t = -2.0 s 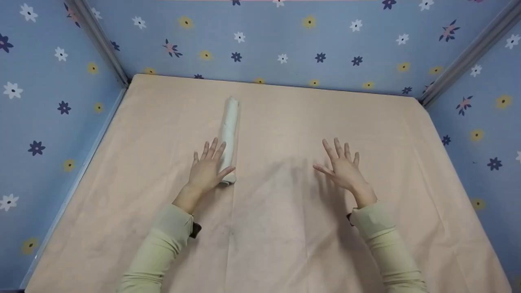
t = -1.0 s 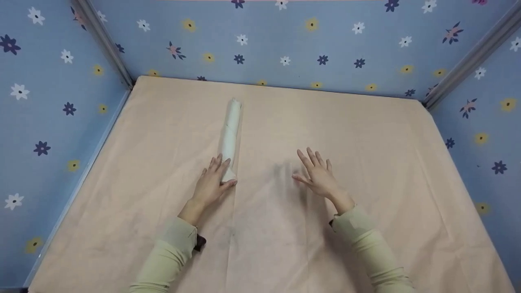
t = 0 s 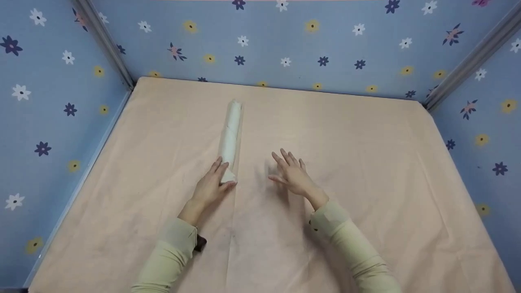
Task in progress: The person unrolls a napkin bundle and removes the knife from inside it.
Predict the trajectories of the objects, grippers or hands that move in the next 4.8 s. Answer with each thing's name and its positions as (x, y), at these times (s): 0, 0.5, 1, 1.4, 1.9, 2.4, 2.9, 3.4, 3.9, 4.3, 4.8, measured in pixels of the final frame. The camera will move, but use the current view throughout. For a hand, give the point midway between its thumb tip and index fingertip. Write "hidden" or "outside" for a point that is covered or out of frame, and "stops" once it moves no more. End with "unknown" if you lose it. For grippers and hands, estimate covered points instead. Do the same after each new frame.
left hand: (225, 169) (222, 168) (217, 167) (211, 166) (204, 167) (196, 168) (191, 166) (198, 168) (202, 171) (203, 173) unknown

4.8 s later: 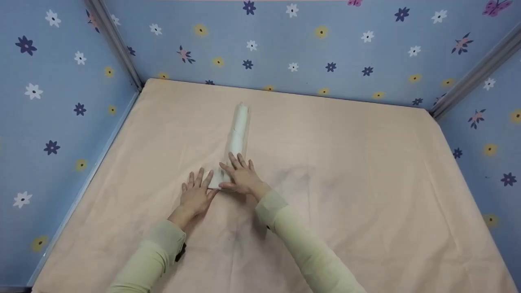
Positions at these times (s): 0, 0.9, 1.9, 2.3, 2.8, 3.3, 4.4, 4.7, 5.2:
pale green cloth napkin: (237, 146) (238, 148) (242, 152) stops
right hand: (214, 169) (220, 171) (233, 172) (236, 173) (242, 175) (241, 172) (229, 158) (229, 160) (231, 162)

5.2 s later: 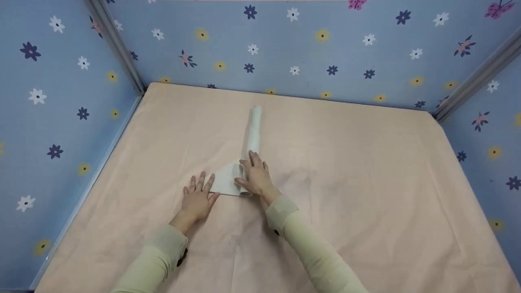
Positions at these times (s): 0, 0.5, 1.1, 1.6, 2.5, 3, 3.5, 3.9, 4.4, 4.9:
pale green cloth napkin: (245, 156) (246, 158) (248, 159) (249, 160) (252, 161) stops
right hand: (233, 165) (235, 167) (240, 167) (244, 168) (253, 169) (258, 169) (263, 170) (263, 169) (251, 169) (245, 171)

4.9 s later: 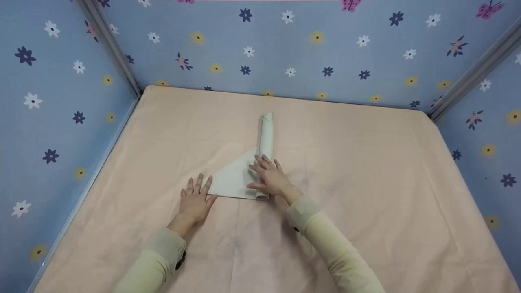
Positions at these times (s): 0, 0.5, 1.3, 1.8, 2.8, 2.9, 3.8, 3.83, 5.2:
pale green cloth napkin: (249, 164) (249, 164) (251, 165) (253, 165) (254, 167) (254, 167) (258, 167) stops
right hand: (242, 172) (242, 174) (248, 175) (251, 176) (258, 174) (259, 174) (267, 174) (267, 174) (276, 174)

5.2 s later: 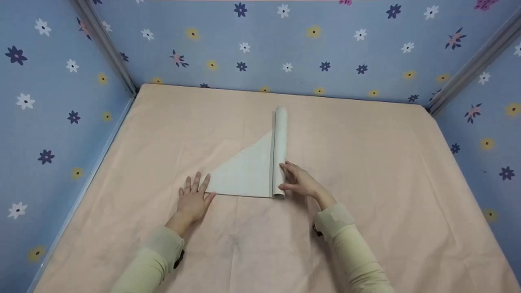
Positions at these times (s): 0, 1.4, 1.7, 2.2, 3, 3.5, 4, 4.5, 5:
right hand: (274, 171) (259, 167) unknown

